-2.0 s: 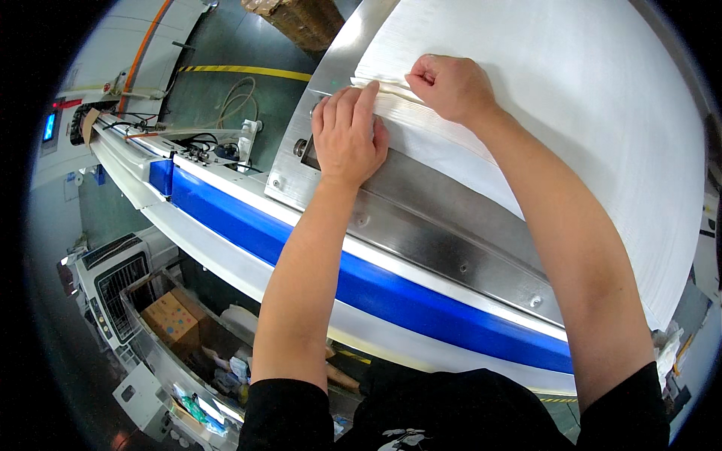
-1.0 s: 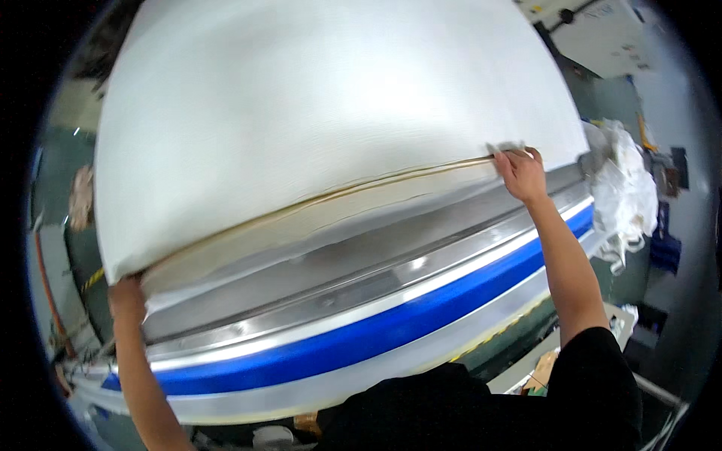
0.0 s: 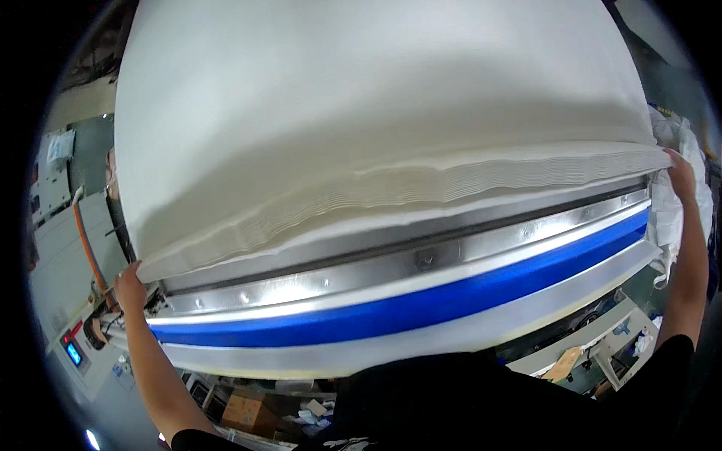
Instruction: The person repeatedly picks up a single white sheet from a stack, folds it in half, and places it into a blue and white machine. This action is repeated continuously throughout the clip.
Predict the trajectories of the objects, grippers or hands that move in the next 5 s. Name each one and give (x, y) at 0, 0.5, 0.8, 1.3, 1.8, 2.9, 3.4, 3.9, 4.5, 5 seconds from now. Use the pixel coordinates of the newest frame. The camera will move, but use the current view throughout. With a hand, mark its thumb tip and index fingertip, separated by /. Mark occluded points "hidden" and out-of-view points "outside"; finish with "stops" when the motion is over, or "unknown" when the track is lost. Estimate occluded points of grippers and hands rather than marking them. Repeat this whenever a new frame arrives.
white pleated sheet: (400, 188) (414, 298) (406, 306) (413, 298) (385, 300) (193, 337) (193, 337) (193, 337) (193, 337) hidden
white pleated sheet: hidden hidden hidden hidden hidden hidden (271, 165) (278, 163) (279, 162) (315, 180)
left hand: (132, 278)/(135, 263) (177, 347)/(181, 339) (197, 345)/(197, 342) (194, 285)/(191, 277) (443, 280)/(450, 268) (213, 249)/(202, 240) (168, 244)/(146, 238) (167, 248)/(155, 243) (169, 249)/(158, 244) (167, 268)/(159, 243)
right hand: (670, 166)/(665, 148) (663, 236)/(657, 225) (648, 245)/(648, 243) (633, 263)/(632, 260) (581, 262)/(584, 246) (152, 220)/(156, 214) (154, 211)/(155, 205) (154, 209)/(157, 203) (156, 214)/(156, 205) (291, 192)/(302, 174)

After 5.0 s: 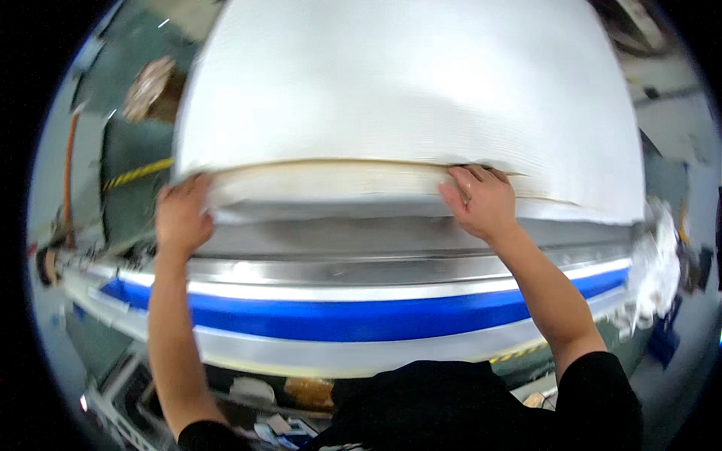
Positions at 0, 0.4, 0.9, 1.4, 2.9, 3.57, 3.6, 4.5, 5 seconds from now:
white pleated sheet: (378, 186) (437, 195) (458, 225) (464, 216) (469, 311) (328, 318) stops
left hand: (204, 212)/(207, 176) (182, 184)/(187, 178) (159, 198)/(158, 193) (137, 210)/(143, 198) (455, 275)/(469, 266) (275, 206)/(264, 188) (273, 205)/(261, 189) (297, 209)/(283, 189) (223, 177)/(212, 154)
right hand: (448, 181)/(456, 171) (602, 203)/(598, 204) (629, 232)/(629, 222) (654, 242)/(654, 230) (594, 310)/(592, 298) (550, 263)/(554, 258) (542, 259)/(545, 253) (228, 135)/(233, 133) (230, 131)/(235, 127)

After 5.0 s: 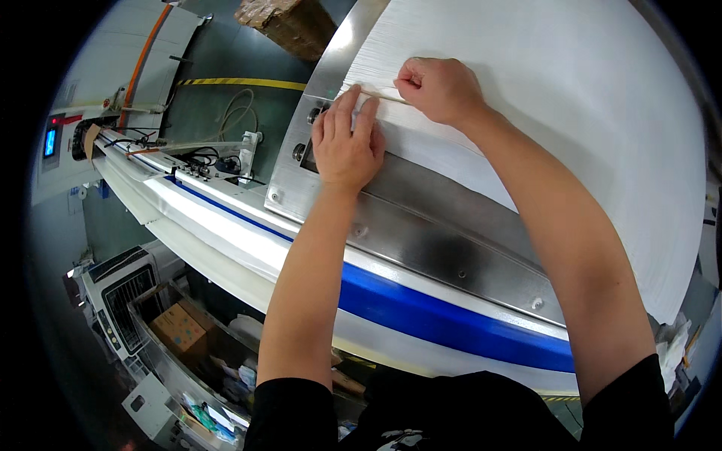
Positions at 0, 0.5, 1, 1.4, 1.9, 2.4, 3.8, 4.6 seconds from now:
white pleated sheet: (465, 156) (514, 205) (599, 261) (602, 273) (621, 286) (542, 354) (486, 329) (518, 340)
left hand: (373, 126)/(375, 96) (329, 156)/(345, 123) (295, 108)/(301, 103) (261, 114)/(260, 108) (256, 110)/(270, 98) (235, 261)/(243, 254) (585, 361)/(592, 360) (587, 367)/(572, 363)
right hand: (403, 83)/(408, 81) (555, 220)/(559, 212) (657, 302)/(652, 302) (656, 324)/(659, 316) (670, 348)/(673, 337) (634, 384)/(634, 376) (618, 393)/(620, 387) (606, 398)/(609, 389)

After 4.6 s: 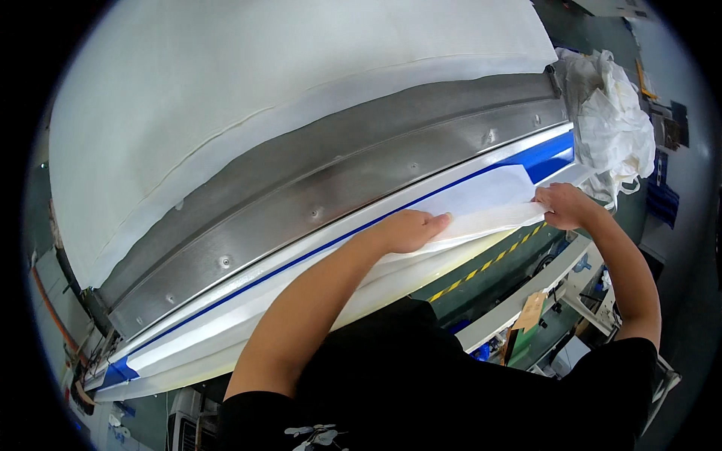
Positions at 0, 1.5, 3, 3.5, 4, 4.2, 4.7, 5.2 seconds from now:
white pleated sheet: (316, 271) (167, 358) (151, 370) (158, 375) (150, 375) (140, 382) stops
left hand: (446, 220)/(434, 226) (279, 319)/(264, 291) (274, 362)/(271, 347) (269, 342)/(266, 323) (257, 326)/(247, 308) (266, 330)/(253, 310) (141, 279)/(131, 275) (145, 276)/(132, 272)
right hand: (550, 216)/(542, 202) (292, 304)/(297, 285) (182, 311)/(192, 330) (205, 300)/(211, 324) (242, 272)/(241, 298) (269, 249)/(267, 262) (129, 266)/(133, 256) (87, 251)/(91, 244)

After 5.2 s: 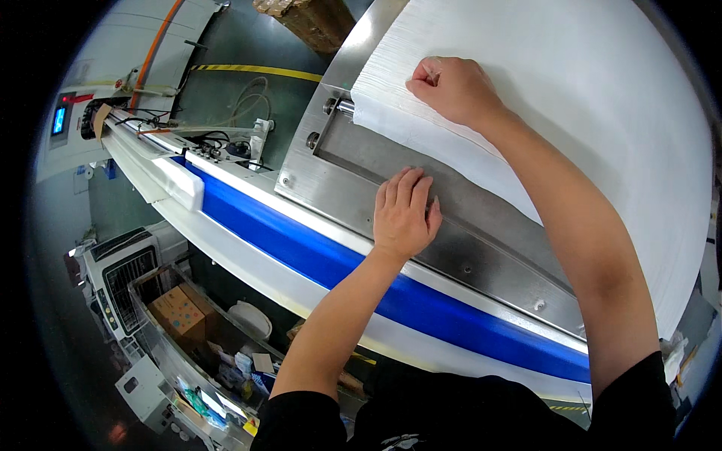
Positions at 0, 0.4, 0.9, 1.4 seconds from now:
white pleated sheet: hidden hidden (476, 148) (480, 163)
left hand: (432, 201)/(429, 179) (426, 193)/(422, 167) (387, 117)/(383, 87) (375, 140)/(383, 117)

